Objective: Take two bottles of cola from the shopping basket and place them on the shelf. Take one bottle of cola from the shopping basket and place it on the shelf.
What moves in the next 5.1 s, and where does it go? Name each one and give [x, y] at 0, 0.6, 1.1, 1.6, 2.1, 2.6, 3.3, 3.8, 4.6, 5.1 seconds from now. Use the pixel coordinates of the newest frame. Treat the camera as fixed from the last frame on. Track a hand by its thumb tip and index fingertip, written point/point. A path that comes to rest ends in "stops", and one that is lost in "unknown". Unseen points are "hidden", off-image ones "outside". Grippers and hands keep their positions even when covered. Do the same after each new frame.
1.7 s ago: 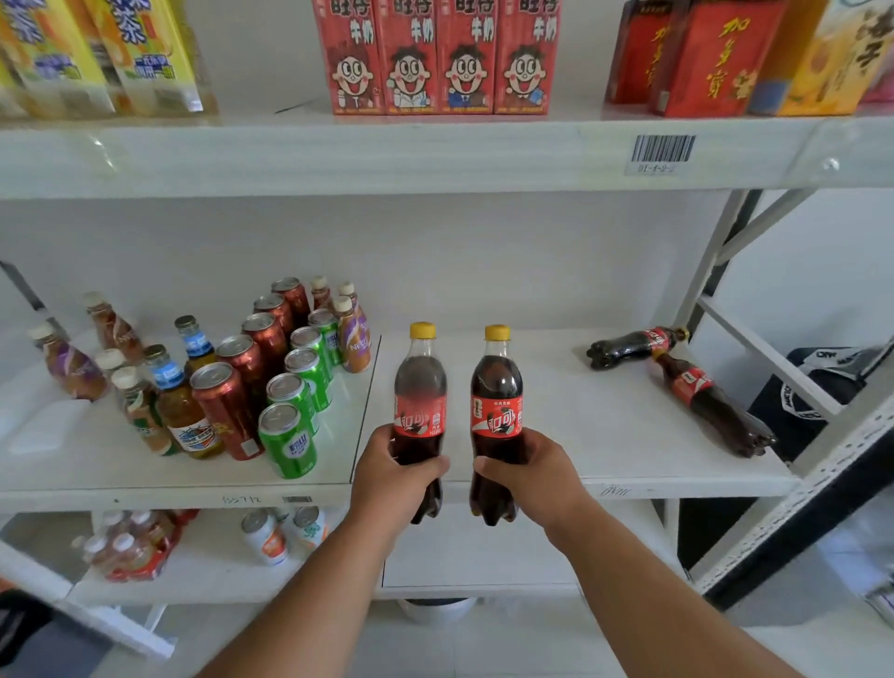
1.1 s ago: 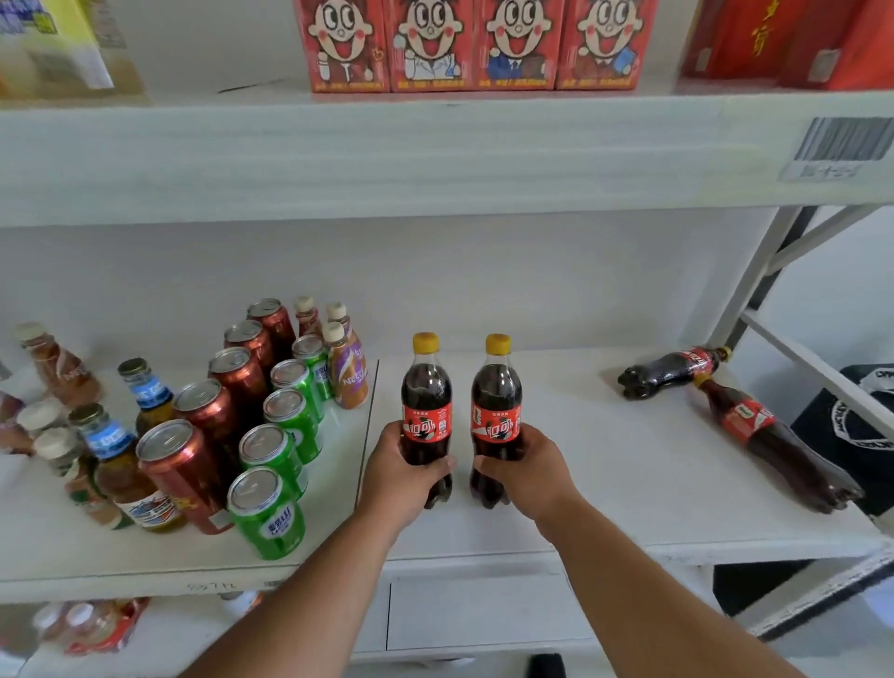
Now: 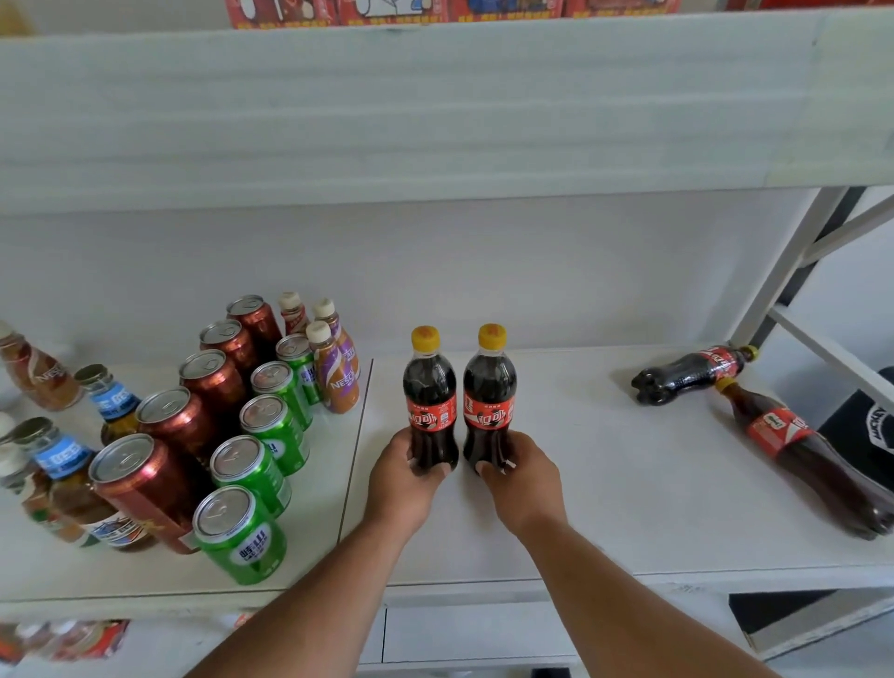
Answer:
cola bottle with yellow cap: [432, 404] [428, 356] stops
cola bottle with yellow cap: [489, 403] [478, 351] [469, 340] [469, 354] stops
left hand: [448, 465]/[431, 433] [444, 413]/[431, 386] [441, 400]/[426, 374] [413, 450]/[383, 408] [377, 583]/[317, 532] outside unknown
right hand: [487, 463]/[491, 439] [476, 406]/[482, 392] [467, 395]/[477, 383] [444, 445]/[472, 412] [408, 566]/[418, 484] outside unknown

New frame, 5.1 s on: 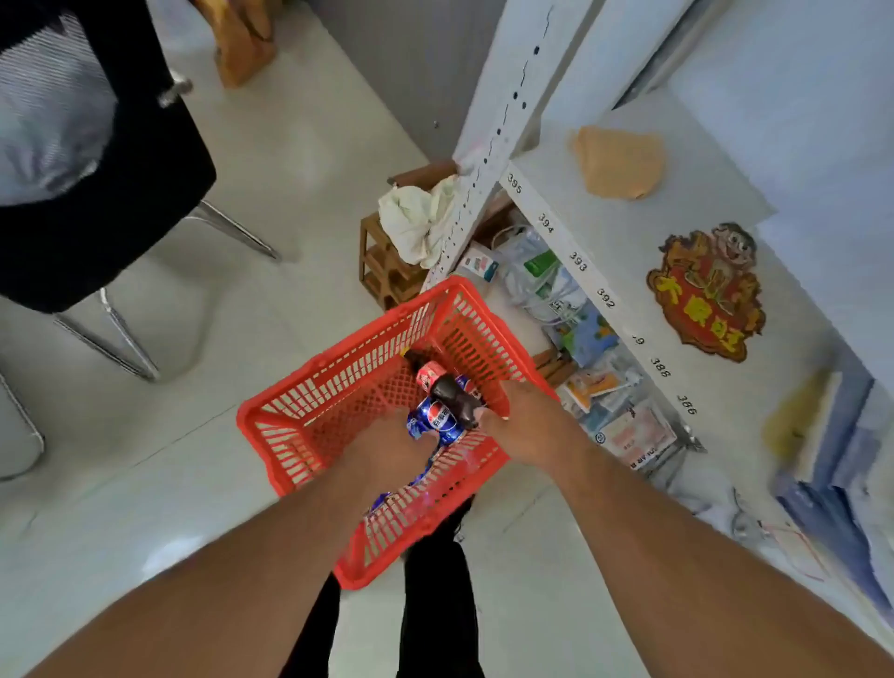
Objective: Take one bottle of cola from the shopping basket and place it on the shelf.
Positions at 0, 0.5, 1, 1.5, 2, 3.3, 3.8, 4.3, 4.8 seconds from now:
cola bottle with yellow cap: [446, 389] [446, 389] [441, 384] [448, 373] [515, 345] outside hidden hidden hidden
left hand: [433, 432]/[407, 419] [461, 396]/[444, 407] [467, 400]/[460, 404] [467, 402]/[460, 406] [496, 416]/[489, 390] outside unknown
right hand: [476, 410]/[492, 404] [456, 382]/[469, 378] [435, 387]/[454, 391] [443, 380]/[447, 387] [496, 369]/[498, 355] unknown

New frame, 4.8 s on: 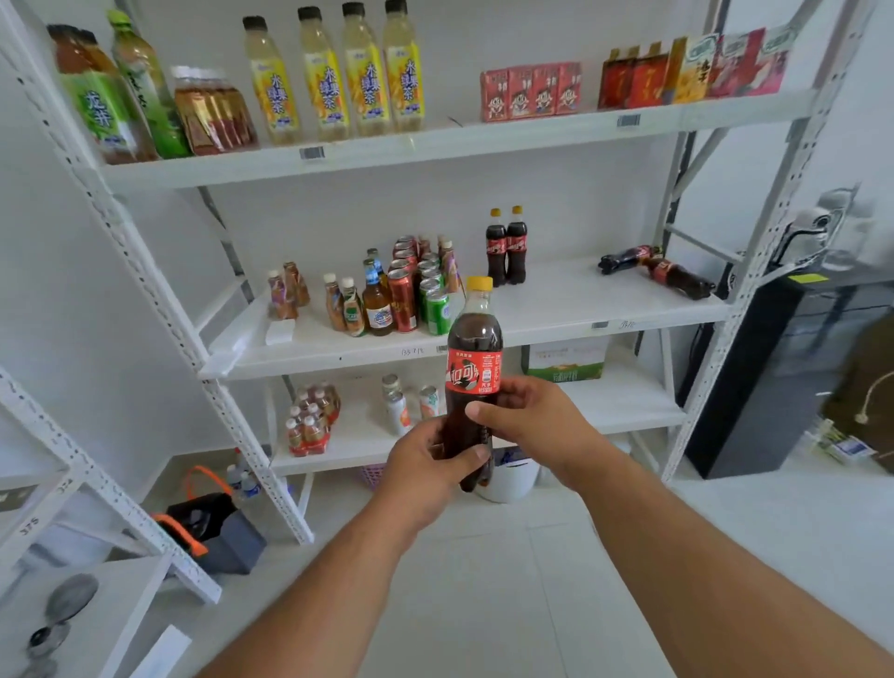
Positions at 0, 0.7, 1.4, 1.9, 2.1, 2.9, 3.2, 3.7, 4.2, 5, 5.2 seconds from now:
cola bottle with yellow cap: [474, 383] [537, 307] [552, 259] [548, 252] [535, 253] [512, 259] [509, 262] [506, 265] [504, 259] stops
left hand: [483, 448]/[475, 426] [541, 356]/[534, 344] [554, 299]/[551, 293] [552, 291]/[549, 284] [540, 290]/[536, 282] [516, 294]/[512, 285] [516, 295]/[510, 284] [502, 291]/[502, 281] [492, 273]/[501, 275] [490, 264]/[498, 267] [491, 265]/[494, 267]
right hand: [470, 409]/[468, 395] [536, 327]/[531, 318] [552, 274]/[547, 270] [548, 266]/[542, 260] [535, 267]/[530, 260] [517, 274]/[512, 264] [516, 275]/[511, 265] [518, 281]/[520, 277] [516, 267]/[504, 272] stops

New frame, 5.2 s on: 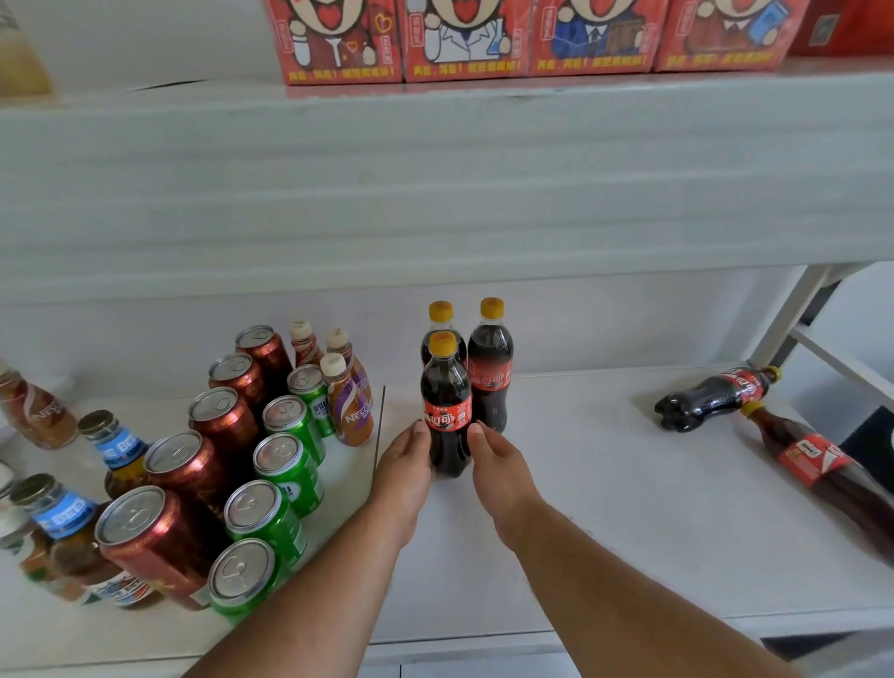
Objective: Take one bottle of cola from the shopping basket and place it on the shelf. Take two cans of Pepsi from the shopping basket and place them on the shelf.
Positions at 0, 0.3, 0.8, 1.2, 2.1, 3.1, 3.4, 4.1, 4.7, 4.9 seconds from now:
left hand: [426, 422]/[436, 416] [443, 483]/[413, 442] [386, 626]/[332, 574] outside unknown
right hand: [479, 429]/[465, 422] [466, 468]/[481, 453] [414, 605]/[418, 527] outside unknown

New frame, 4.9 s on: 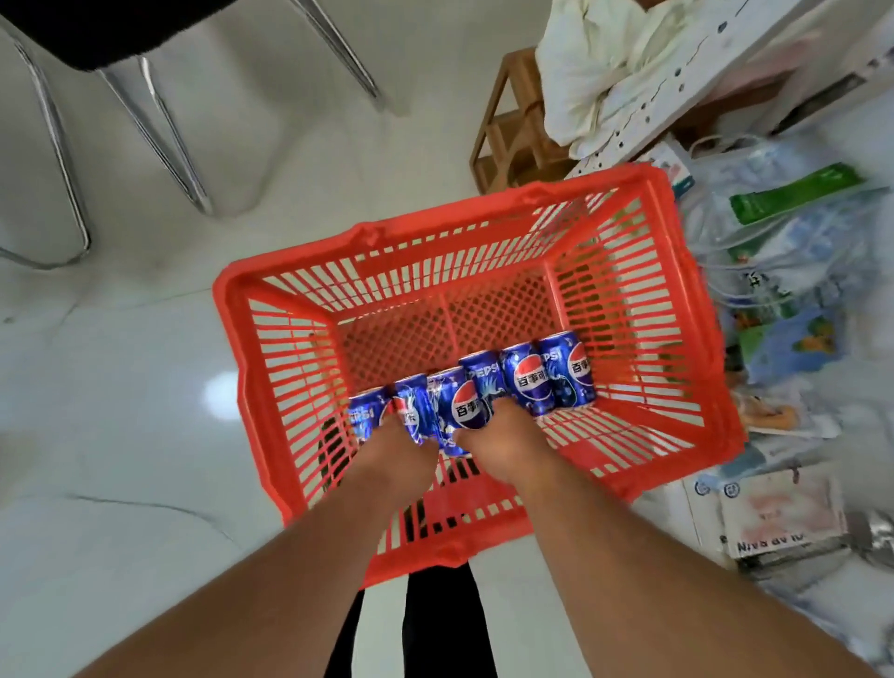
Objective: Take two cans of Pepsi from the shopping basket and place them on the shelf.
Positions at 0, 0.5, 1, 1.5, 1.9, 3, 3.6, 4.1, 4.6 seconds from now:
blue Pepsi can: [413, 407] [413, 403] [433, 400] [437, 397] [426, 362] hidden hidden hidden hidden
blue Pepsi can: [458, 403] [455, 399] [466, 396] [483, 393] [527, 373] hidden hidden hidden hidden
left hand: [430, 433]/[414, 417] [413, 435]/[415, 419] [440, 427]/[428, 407] [472, 413]/[447, 413] [470, 411]/[411, 371] unknown
right hand: [456, 438]/[467, 419] [426, 432]/[467, 416] [433, 426]/[478, 406] [469, 428]/[499, 398] [484, 412]/[532, 376] unknown

